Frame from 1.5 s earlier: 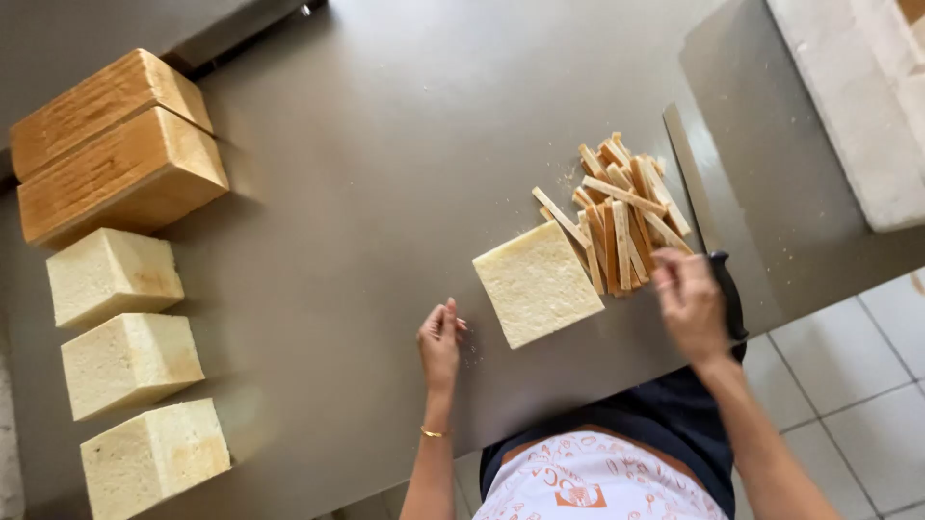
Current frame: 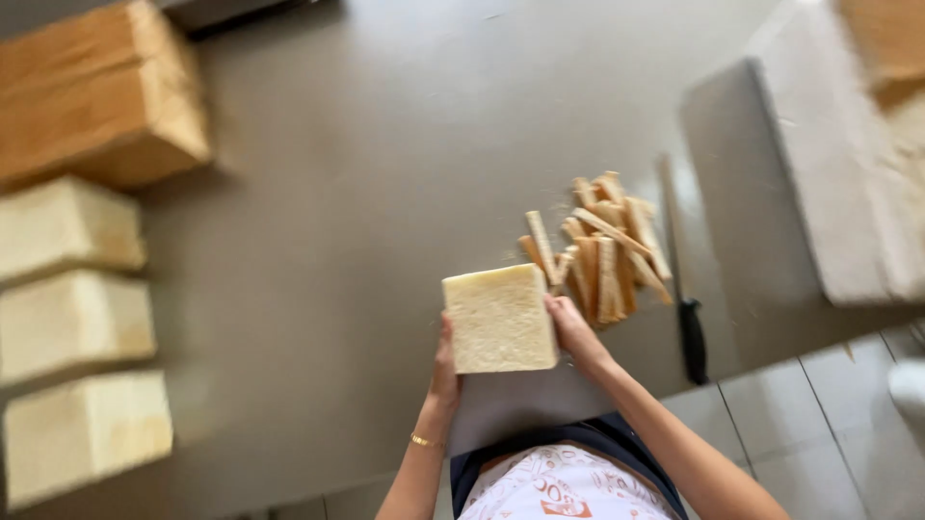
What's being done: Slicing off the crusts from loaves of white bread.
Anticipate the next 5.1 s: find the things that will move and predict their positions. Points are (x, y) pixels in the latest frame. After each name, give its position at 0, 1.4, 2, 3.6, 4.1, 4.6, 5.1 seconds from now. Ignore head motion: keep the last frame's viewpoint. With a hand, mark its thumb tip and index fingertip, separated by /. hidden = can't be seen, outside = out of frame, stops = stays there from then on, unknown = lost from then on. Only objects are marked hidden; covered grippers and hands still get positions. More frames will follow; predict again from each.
crustless white bread stack: (499, 319) (196, 264) (185, 255) (158, 285) stops
left hand: (435, 322)/(451, 311) (108, 277)/(148, 290) (176, 334)/(186, 321) (274, 231)/(300, 218) (296, 357)/(303, 342) unknown
right hand: (544, 293)/(541, 305) (252, 228)/(254, 249) (226, 226)/(234, 241) (467, 324)/(463, 312) (436, 384)/(426, 380) (618, 367)/(606, 353) (924, 265)/(922, 239)

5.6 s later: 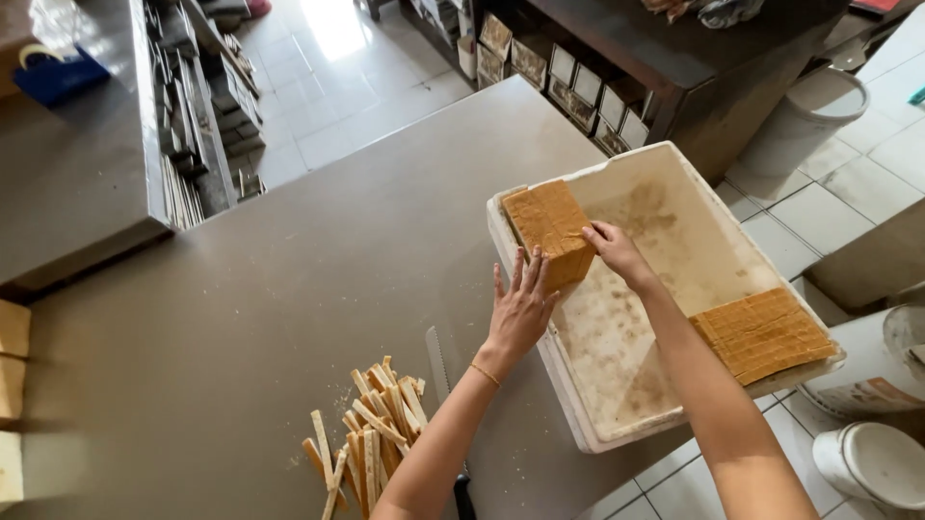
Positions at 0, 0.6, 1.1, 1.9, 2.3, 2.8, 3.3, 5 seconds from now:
stack of sliced bread with crust: (549, 231) (549, 225) (548, 226) (539, 231) (543, 228) (561, 302) outside outside
left hand: (557, 293)/(547, 256) (551, 291)/(546, 254) (550, 292)/(539, 251) (517, 234)/(486, 219) (548, 227)/(511, 218) (508, 304)/(480, 242) outside/(171, 515) outside
right hand: (582, 226)/(582, 222) (567, 240)/(580, 217) (557, 250)/(588, 210) (571, 208)/(562, 212) (583, 199)/(554, 214) (693, 293)/(641, 284) (338, 512)/(346, 490) outside/(373, 489)

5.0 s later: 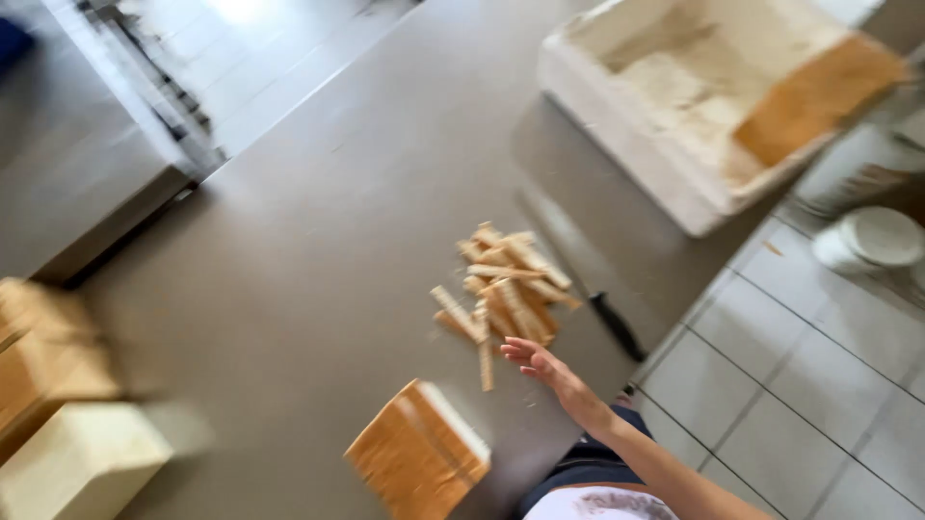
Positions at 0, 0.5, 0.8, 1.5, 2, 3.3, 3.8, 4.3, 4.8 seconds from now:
stack of sliced bread with crust: (418, 452) (418, 452) (418, 452) (418, 452) (418, 452) (352, 487) (358, 477) (345, 487) (344, 490)
single bread slice with crust: hidden hidden (690, 135) (673, 97) (603, 232) (448, 401) (448, 401) (475, 405) (477, 410)
left hand: (434, 483)/(393, 458) (667, 196)/(663, 152) (696, 114)/(684, 111) (666, 75)/(664, 82) (674, 268)/(650, 230) (411, 511)/(398, 459) (422, 495)/(419, 439) stops
right hand: (539, 359)/(509, 342) (726, 227)/(711, 208) (751, 108)/(739, 98) (764, 113)/(757, 95) (648, 234)/(610, 219) (438, 452)/(437, 417) (447, 456)/(424, 442) (524, 391)/(545, 383) (520, 395)/(535, 393)

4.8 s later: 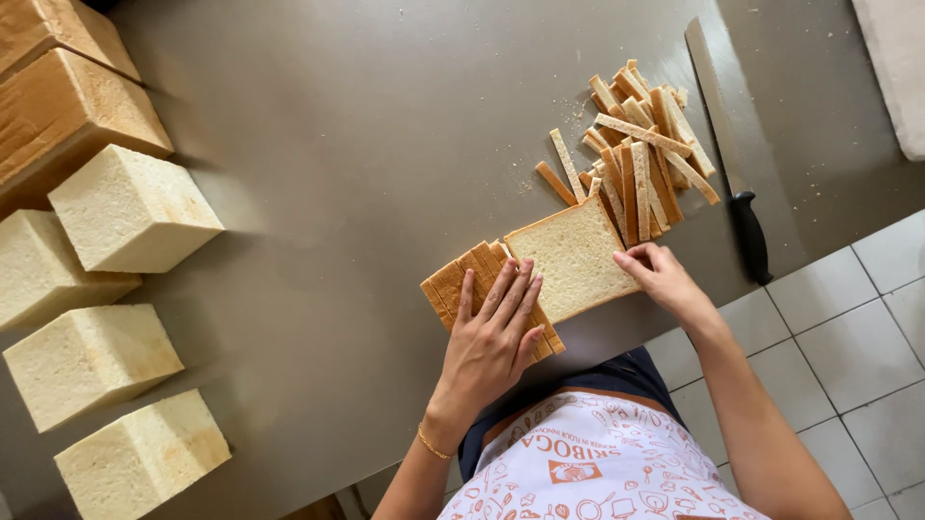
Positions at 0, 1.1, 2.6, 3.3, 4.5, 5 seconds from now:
stack of sliced bread with crust: (487, 303) (500, 317) (501, 319) (502, 336) (515, 297) (513, 297)
single bread slice with crust: (572, 260) (553, 293) (554, 297) hidden hidden hidden
left hand: (542, 329)/(541, 276) (460, 329)/(439, 294) (497, 330)/(453, 293) (402, 329)/(448, 299) (442, 282)/(448, 263) (430, 265)/(439, 251)
right hand: (616, 258)/(624, 260) (544, 287)/(547, 233) (546, 289)/(545, 245) (595, 287)/(565, 265) (585, 247)/(569, 243) (570, 213)/(554, 231)

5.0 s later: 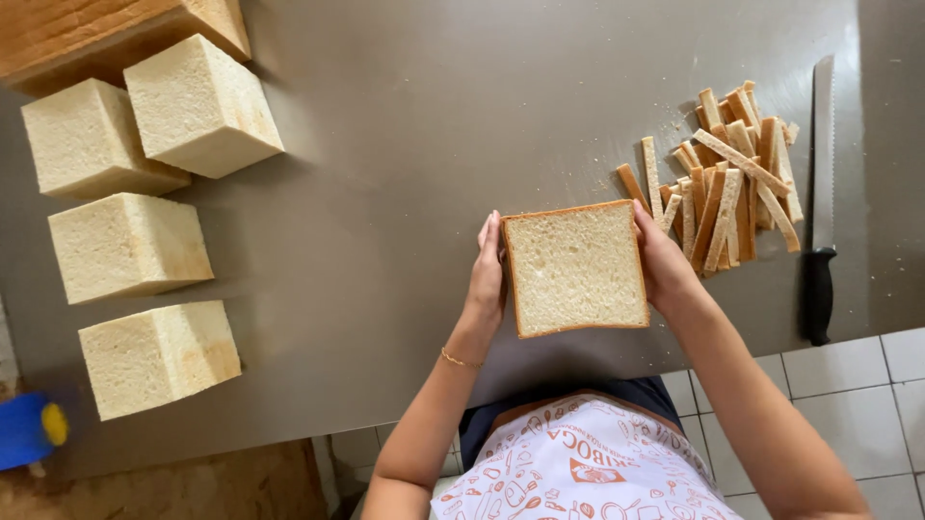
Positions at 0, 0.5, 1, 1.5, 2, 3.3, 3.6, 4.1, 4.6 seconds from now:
stack of sliced bread with crust: (575, 270) (571, 263) (574, 261) (574, 258) (540, 283) (560, 286) (562, 283) (560, 278) (554, 276)
left hand: (493, 221)/(498, 212) (489, 212)/(513, 219) (501, 242)/(513, 238) (499, 270)/(509, 252) (464, 279)/(482, 263) (466, 247)/(496, 229) (479, 243)/(497, 227) (479, 236)/(498, 220) (472, 235)/(490, 220)
right hand: (643, 206)/(615, 222) (635, 189)/(606, 218) (640, 222)/(616, 236) (644, 265)/(634, 245) (658, 217)/(649, 192) (625, 247)/(610, 245) (623, 247)/(607, 247) (621, 240)/(609, 235) (611, 237)/(599, 234)

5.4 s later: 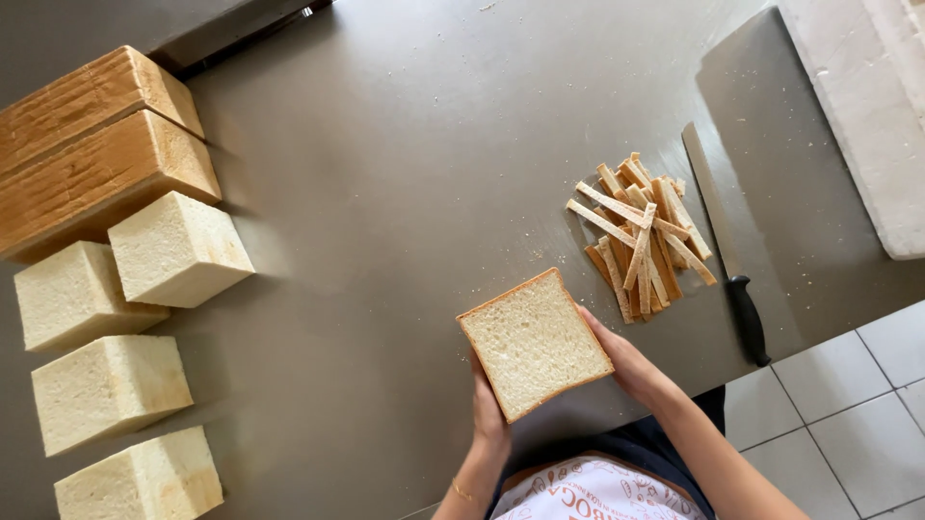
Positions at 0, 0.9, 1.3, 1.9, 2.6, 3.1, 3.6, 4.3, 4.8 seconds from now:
stack of sliced bread with crust: (535, 344) (530, 337) (525, 332) (518, 335) (513, 333) stops
black-handled bread knife: (726, 248) (713, 238) (721, 232) (585, 320) (565, 342) (560, 338) (570, 349) (572, 353) (575, 363)
left hand: (473, 361)/(491, 342) (554, 353)/(529, 303) (561, 340)/(528, 288) (559, 337)/(531, 286) (555, 335)/(530, 283) stops
right hand: (588, 315)/(570, 316) (712, 325)/(746, 293) (734, 317)/(763, 278) (624, 417)/(617, 403) (605, 436)/(616, 414) (599, 438)/(613, 421) (611, 450)/(624, 438) (608, 438)/(623, 434) (616, 465)/(632, 456)

